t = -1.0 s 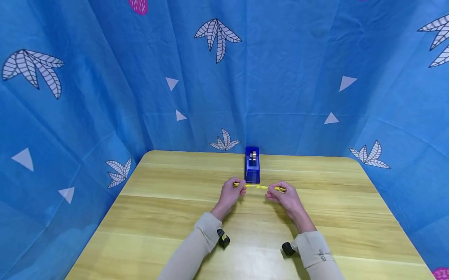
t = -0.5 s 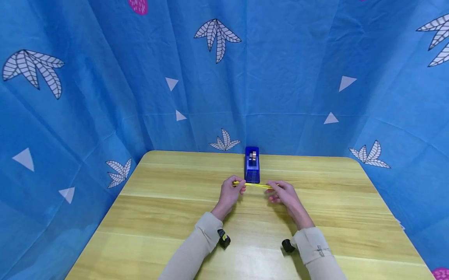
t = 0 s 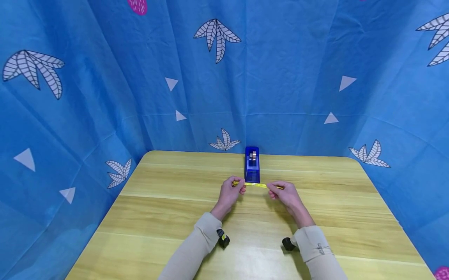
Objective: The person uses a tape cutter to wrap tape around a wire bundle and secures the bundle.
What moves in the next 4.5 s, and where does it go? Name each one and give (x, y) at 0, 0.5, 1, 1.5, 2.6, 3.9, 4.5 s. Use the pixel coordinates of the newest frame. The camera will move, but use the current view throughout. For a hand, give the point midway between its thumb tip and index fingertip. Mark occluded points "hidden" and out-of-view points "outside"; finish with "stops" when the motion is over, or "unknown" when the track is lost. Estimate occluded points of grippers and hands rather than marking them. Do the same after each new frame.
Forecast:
right hand: (268, 185) (269, 182) (272, 177) (268, 183) (275, 175) (270, 175) (269, 177)

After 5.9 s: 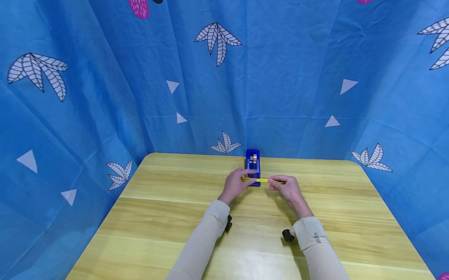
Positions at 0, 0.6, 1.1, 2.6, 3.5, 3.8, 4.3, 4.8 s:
right hand: (270, 179) (269, 179) (263, 179) (256, 176) stops

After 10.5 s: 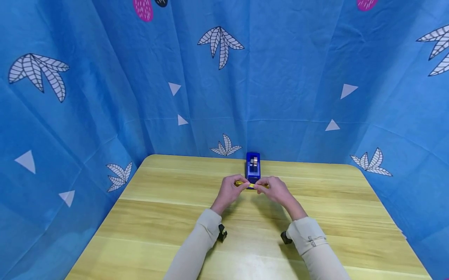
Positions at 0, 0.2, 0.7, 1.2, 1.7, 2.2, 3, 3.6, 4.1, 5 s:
yellow wire bundle: (252, 186) (252, 186) (253, 187) (255, 187) (256, 186) (256, 186) (256, 185) (254, 186) (252, 191) (250, 197)
left hand: (251, 183) (251, 183) (251, 184) (248, 183) (246, 183) (247, 183) (246, 183) (243, 183) (241, 189) (239, 195)
right hand: (256, 187) (256, 188) (258, 189) (264, 189) (266, 187) (267, 186) (268, 185) (266, 185) (265, 191) (263, 196)

